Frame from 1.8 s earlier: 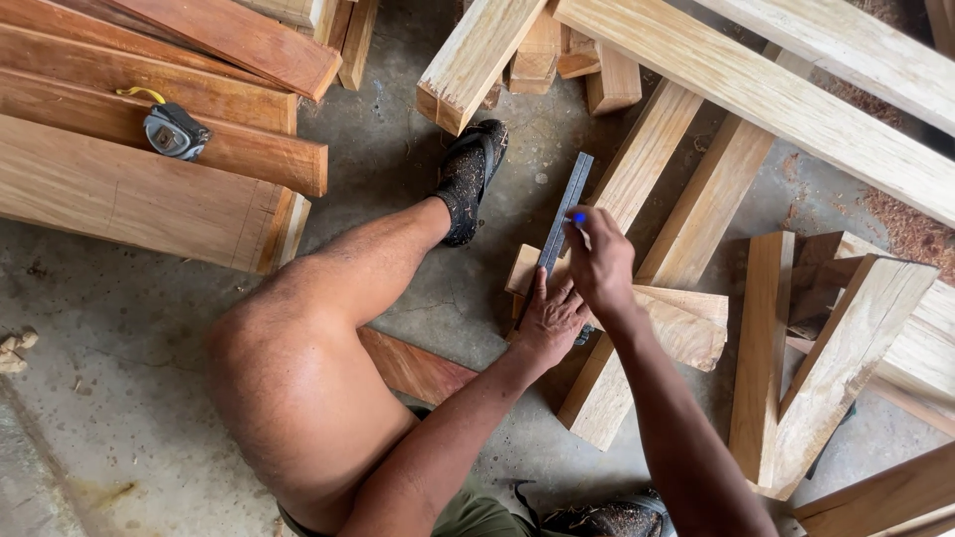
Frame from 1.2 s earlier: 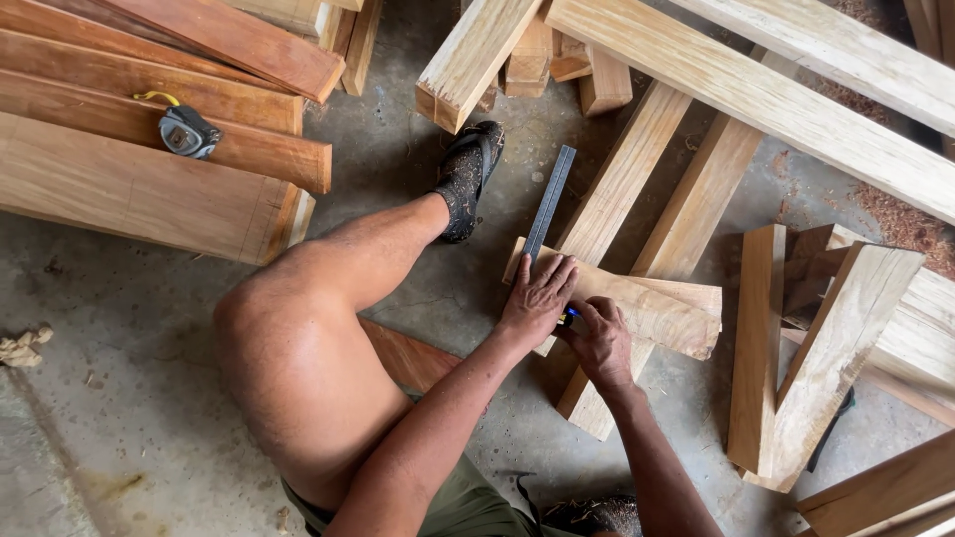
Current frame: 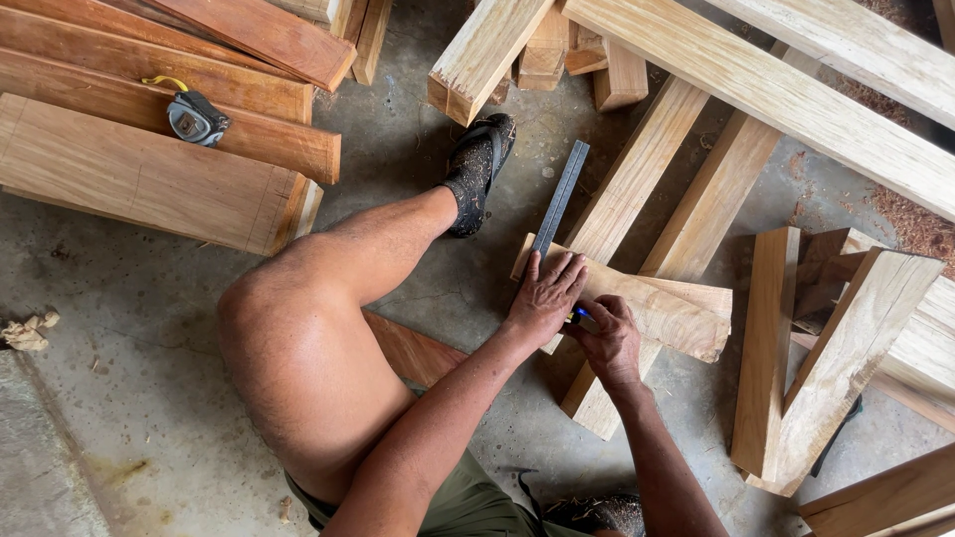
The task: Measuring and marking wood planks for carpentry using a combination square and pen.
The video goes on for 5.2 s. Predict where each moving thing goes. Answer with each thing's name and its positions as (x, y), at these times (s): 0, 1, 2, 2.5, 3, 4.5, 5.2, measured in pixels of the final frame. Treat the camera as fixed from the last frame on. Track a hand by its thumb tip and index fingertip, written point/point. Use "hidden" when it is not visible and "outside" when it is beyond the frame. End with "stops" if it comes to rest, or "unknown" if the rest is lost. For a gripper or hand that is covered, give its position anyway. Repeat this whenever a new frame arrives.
combination square: (546, 236) (548, 237) (545, 251) (579, 283) (680, 351) (611, 328) (595, 312)
blue pen: (579, 313) (583, 311) (549, 234) (642, 387) (676, 406) (630, 399) (607, 382)
short wood plank with a dark knotted end: (624, 298) (624, 298) (624, 298) (646, 353) (637, 352) (521, 305) (516, 312)
left hand: (567, 297)/(585, 266) (566, 297)/(586, 268) (569, 316)/(584, 287) (600, 332)/(594, 302) (649, 368)/(659, 310) (576, 323)/(570, 296) (583, 356)/(601, 324)
right hand: (568, 327)/(580, 303) (572, 326)/(585, 301) (553, 224)/(547, 219) (626, 369)/(605, 368) (664, 388)/(660, 360) (612, 382)/(612, 368) (589, 365)/(586, 352)

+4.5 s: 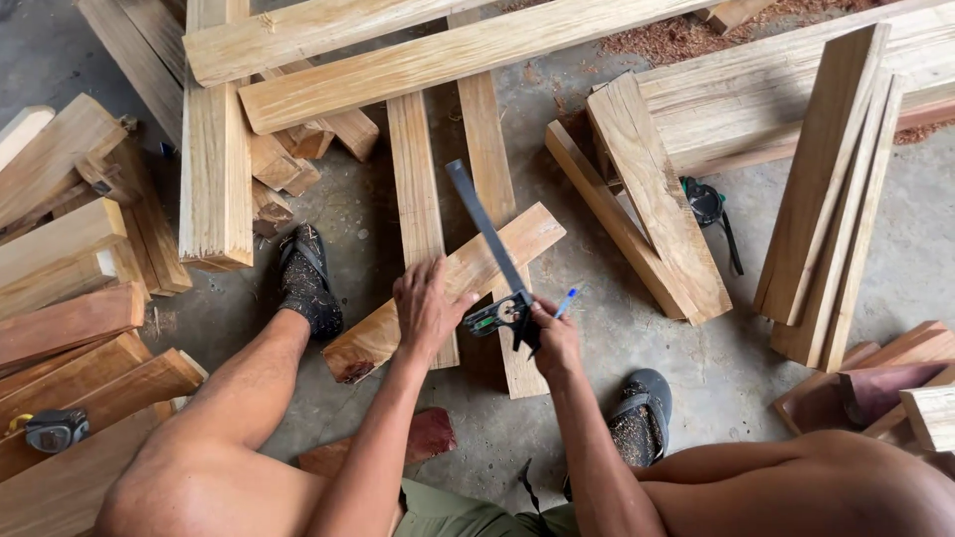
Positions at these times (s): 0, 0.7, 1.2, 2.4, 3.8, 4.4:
combination square: (506, 268) (481, 268) (481, 268) (478, 266) (483, 260) (480, 258)
blue pen: (561, 309) (538, 310) (533, 306) (530, 303) (531, 298) (513, 266)
left hand: (463, 289)/(445, 274) (492, 308)/(486, 274) (492, 299)/(489, 277) (491, 298)/(487, 276) (491, 303)/(494, 280) (489, 304)/(495, 281)
right hand: (537, 307)/(532, 296) (513, 308)/(506, 300) (510, 301)/(503, 293) (508, 303)/(500, 292) (517, 293)/(518, 286) (499, 259)/(501, 251)

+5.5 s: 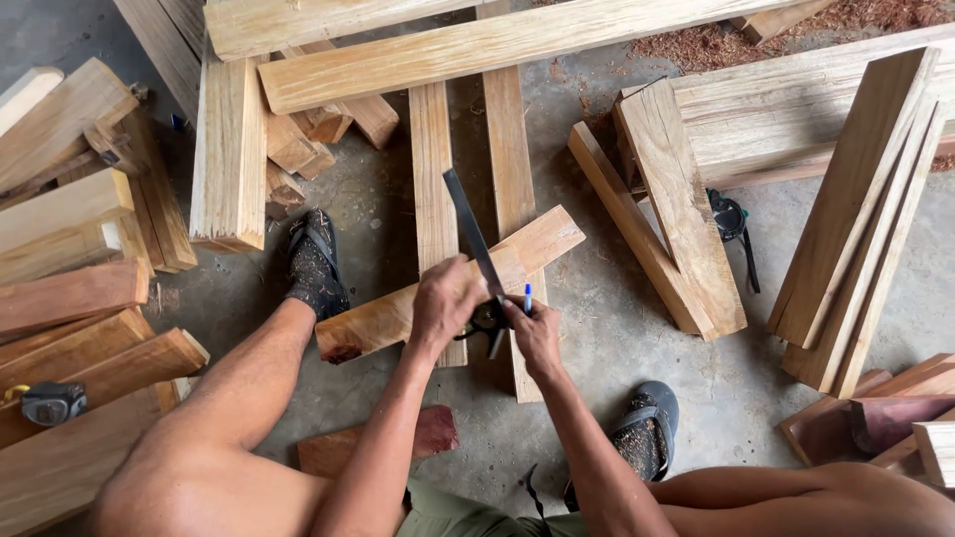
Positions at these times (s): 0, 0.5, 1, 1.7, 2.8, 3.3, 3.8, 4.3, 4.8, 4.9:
combination square: (485, 268) (325, 269) (447, 281) (456, 267) (454, 260) (453, 257) (460, 252) (467, 243) stops
blue pen: (528, 301) (451, 299) (502, 312) (521, 308) (526, 301) (527, 302) (543, 240) (466, 277) stops
short wood plank with a dark knotted end: (413, 310) (448, 303) (477, 281) (473, 275) (473, 277) (473, 277) (474, 274) (483, 263) stops
left hand: (487, 292)/(474, 267) (335, 269)/(336, 269) (452, 266)/(457, 265) (514, 329)/(506, 271) (508, 294)/(510, 258) (510, 295)/(512, 258) (506, 291)/(514, 256) (529, 276)/(516, 245) stops
right hand: (504, 304)/(499, 301) (470, 318)/(450, 272) (498, 337)/(493, 295) (514, 321)/(510, 292) (515, 316)/(512, 285) (515, 316)/(512, 285) (525, 251)/(522, 247) (454, 285)/(457, 277) stops

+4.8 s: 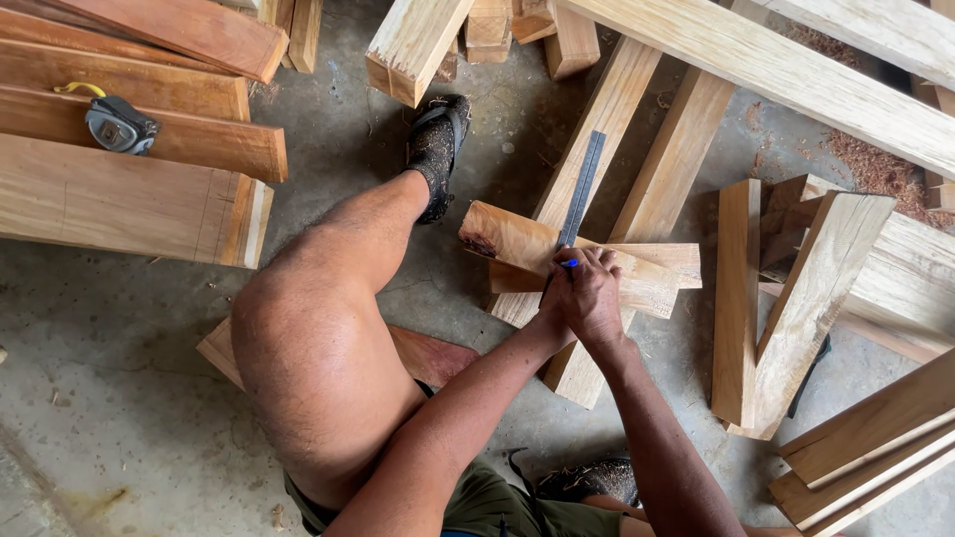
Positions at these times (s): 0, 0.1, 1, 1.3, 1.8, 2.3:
blue pen: (567, 264) (559, 271) (584, 237) (571, 249) (560, 275) (603, 258)
right hand: (555, 268)/(559, 262) (554, 271)/(555, 264) (569, 238)/(576, 230) (563, 245)/(567, 236) (567, 267)/(559, 250) (591, 240)/(590, 235)

